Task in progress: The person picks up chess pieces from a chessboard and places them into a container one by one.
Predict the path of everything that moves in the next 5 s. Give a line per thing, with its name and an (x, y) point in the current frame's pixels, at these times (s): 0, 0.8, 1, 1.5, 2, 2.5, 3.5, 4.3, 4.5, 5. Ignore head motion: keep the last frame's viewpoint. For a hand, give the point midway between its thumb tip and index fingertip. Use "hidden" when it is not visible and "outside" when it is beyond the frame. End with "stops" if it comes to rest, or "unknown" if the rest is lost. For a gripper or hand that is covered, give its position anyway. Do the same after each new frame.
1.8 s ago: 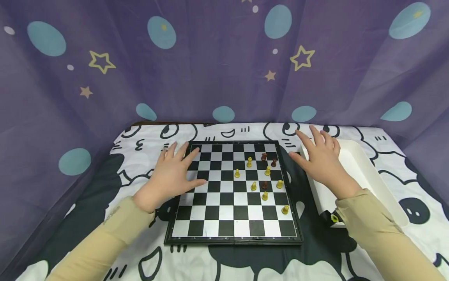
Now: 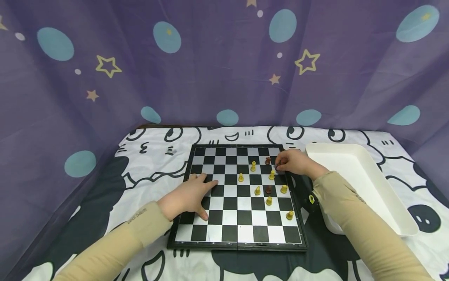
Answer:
dark brown chess pawn: (278, 166) (278, 158) (279, 156) (288, 157) (309, 152) (324, 154) (317, 159) stops
right hand: (272, 167) (272, 161) (273, 158) (281, 160) (303, 155) (317, 153) (309, 160) (312, 157) (314, 155) (308, 151)

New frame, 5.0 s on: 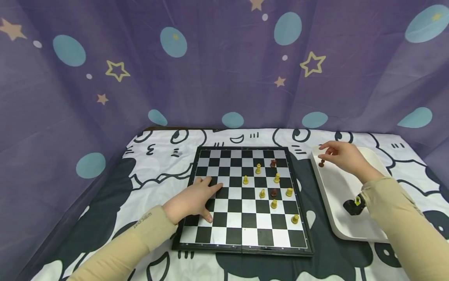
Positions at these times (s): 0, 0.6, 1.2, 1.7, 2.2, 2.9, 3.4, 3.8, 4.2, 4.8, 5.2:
yellow chess rook: (289, 192) (289, 192) (289, 192) (289, 192) (289, 192) (289, 192) (289, 191) (289, 185) (293, 178) (318, 154) (332, 150)
right hand: (314, 154) (296, 157) (283, 176) (281, 185) (282, 191) (282, 193) (283, 193) (284, 186) (287, 179) (311, 156) (326, 152)

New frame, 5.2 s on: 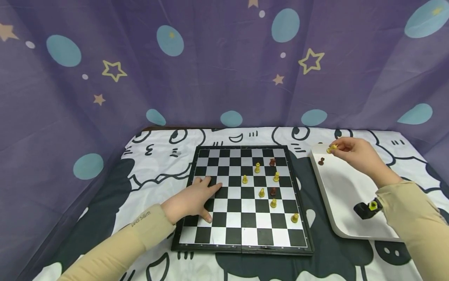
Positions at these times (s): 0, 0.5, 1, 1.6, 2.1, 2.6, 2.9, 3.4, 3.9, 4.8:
yellow chess rook: (331, 148) (336, 155) (331, 158) (329, 160) stops
right hand: (325, 150) (329, 156) (325, 159) (323, 160) (322, 161) (324, 160) (327, 160) (325, 156) (319, 156) (303, 167)

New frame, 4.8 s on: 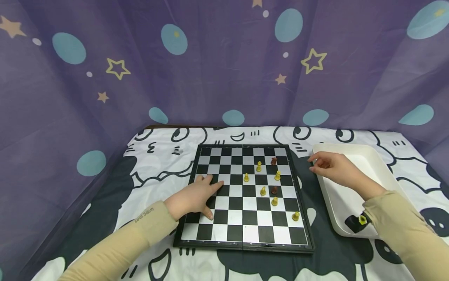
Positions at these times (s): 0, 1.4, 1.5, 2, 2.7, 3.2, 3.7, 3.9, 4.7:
yellow chess pawn: (295, 216) (295, 216) (295, 216) (295, 216) (296, 215) (296, 215) (295, 211) (295, 209) (298, 198)
right hand: (304, 166) (287, 204) (287, 206) (286, 215) (288, 220) (289, 219) (288, 216) (288, 214) (292, 203)

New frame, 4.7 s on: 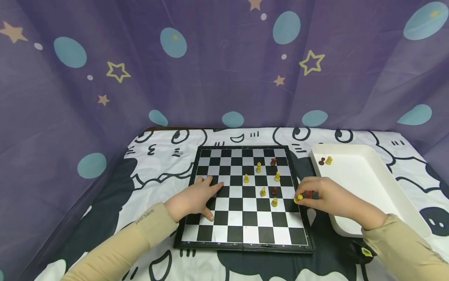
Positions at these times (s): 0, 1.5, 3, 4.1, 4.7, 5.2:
yellow chess pawn: (298, 198) (318, 171) (340, 162) stops
right hand: (292, 203) (312, 175) (334, 162) (333, 164) (334, 160) (331, 157)

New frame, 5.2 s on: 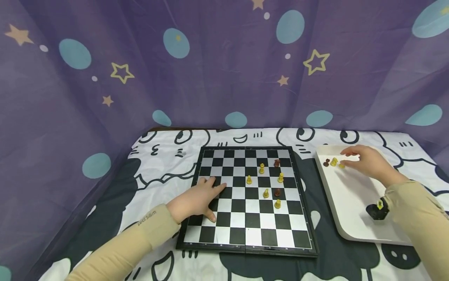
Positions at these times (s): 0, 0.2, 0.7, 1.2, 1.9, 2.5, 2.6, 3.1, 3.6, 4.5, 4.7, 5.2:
right hand: (336, 158) (334, 158) (326, 158) (310, 160) (289, 158) (276, 159) (275, 159) (272, 163) (272, 164) (275, 160) stops

